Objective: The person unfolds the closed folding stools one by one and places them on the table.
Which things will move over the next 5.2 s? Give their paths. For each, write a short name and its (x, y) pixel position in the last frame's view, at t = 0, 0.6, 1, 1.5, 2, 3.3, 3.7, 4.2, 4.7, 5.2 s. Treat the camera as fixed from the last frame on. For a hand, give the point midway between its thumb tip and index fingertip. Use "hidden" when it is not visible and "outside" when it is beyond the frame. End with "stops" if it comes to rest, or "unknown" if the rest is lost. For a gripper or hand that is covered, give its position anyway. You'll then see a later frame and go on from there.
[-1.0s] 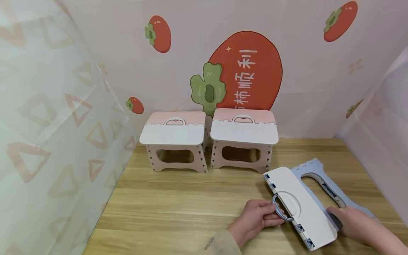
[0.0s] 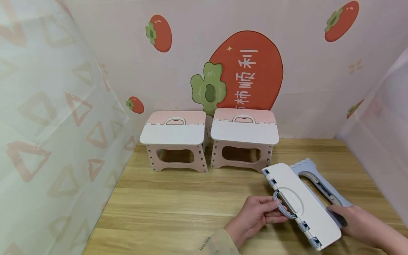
blue and white folding stool: (310, 202) (308, 201) (307, 200) (306, 198) (306, 194) (309, 188) (310, 187) (310, 184) (309, 182) (307, 179)
left hand: (281, 204) (280, 201) (280, 198) (281, 193) (284, 189) (296, 180) (299, 176) (300, 172) (299, 166) (296, 160)
right hand: (330, 219) (328, 218) (327, 219) (327, 219) (325, 220) (328, 216) (328, 214) (326, 212) (320, 210) (314, 209)

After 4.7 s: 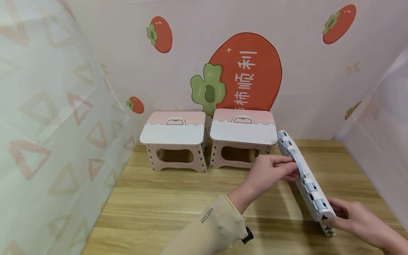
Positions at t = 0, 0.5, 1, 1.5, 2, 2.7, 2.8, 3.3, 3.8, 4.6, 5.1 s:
blue and white folding stool: (307, 181) (304, 179) (303, 177) stops
left hand: (297, 166) (294, 160) (294, 158) (295, 155) (299, 156) (304, 158) (305, 159) (304, 164) (288, 181) (290, 206) (292, 212)
right hand: (318, 209) (312, 209) (309, 208) (305, 205) (303, 205) (300, 202) stops

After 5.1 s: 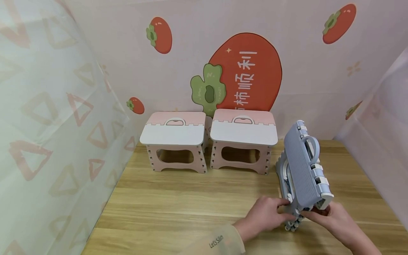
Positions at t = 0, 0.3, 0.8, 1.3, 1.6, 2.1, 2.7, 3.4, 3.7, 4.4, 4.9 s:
right hand: (300, 202) (300, 203) (301, 203) (302, 206) (302, 207) (306, 206) (311, 207) (317, 210) (318, 209) (323, 208) (327, 212)

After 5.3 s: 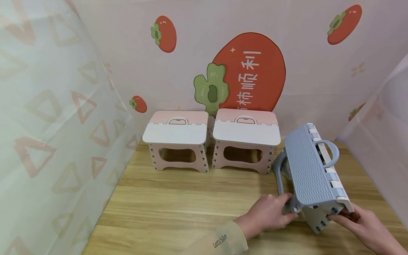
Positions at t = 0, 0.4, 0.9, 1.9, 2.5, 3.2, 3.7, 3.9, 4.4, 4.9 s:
blue and white folding stool: (313, 177) (313, 178) (314, 178) (317, 178) (318, 179) (319, 179) stops
right hand: (331, 212) (333, 211) (335, 210) (340, 210) (342, 208) (344, 207) (346, 208) stops

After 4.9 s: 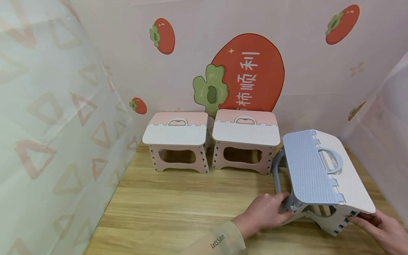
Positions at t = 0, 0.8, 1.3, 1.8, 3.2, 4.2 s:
left hand: (290, 208) (290, 208) (290, 207) (291, 206) (289, 186) (306, 183)
right hand: (348, 209) (348, 210) (349, 209) (350, 209) (369, 199) (359, 186)

